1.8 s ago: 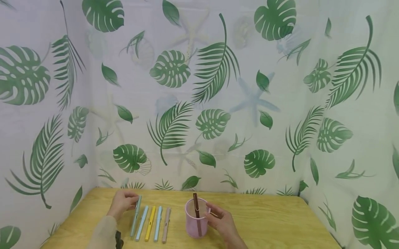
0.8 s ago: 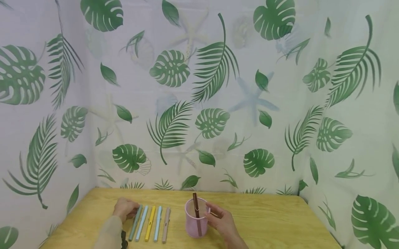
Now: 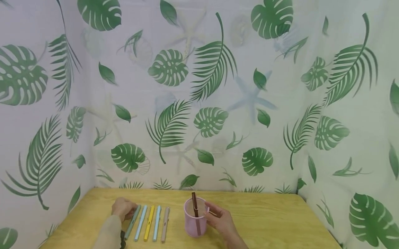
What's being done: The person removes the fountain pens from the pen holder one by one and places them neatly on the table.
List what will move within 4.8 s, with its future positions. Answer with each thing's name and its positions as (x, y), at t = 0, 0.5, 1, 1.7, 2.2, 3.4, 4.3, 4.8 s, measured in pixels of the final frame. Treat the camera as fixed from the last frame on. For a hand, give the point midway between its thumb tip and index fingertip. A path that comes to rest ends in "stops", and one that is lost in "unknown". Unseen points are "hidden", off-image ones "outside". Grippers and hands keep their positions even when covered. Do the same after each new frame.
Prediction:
left hand: (147, 200) (145, 200) (151, 191) (171, 187) (180, 186) (196, 186) (202, 189) (202, 187)

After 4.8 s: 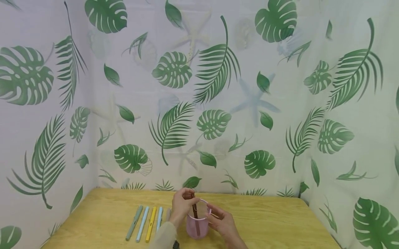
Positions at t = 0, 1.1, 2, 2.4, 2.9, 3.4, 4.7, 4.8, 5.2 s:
dark red fountain pen: (196, 214) (194, 210) (193, 205) (187, 199) (181, 192) (175, 190) (146, 209) (145, 210) (138, 212)
left hand: (204, 189) (202, 186) (196, 180) (190, 176) (183, 170) (178, 169) (159, 183) (157, 184) (152, 188)

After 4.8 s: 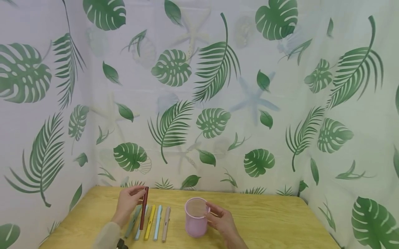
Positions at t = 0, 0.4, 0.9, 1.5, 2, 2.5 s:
dark red fountain pen: (144, 208) (137, 210) (131, 211) (126, 218) stops
left hand: (156, 183) (152, 186) (147, 189) (143, 197) stops

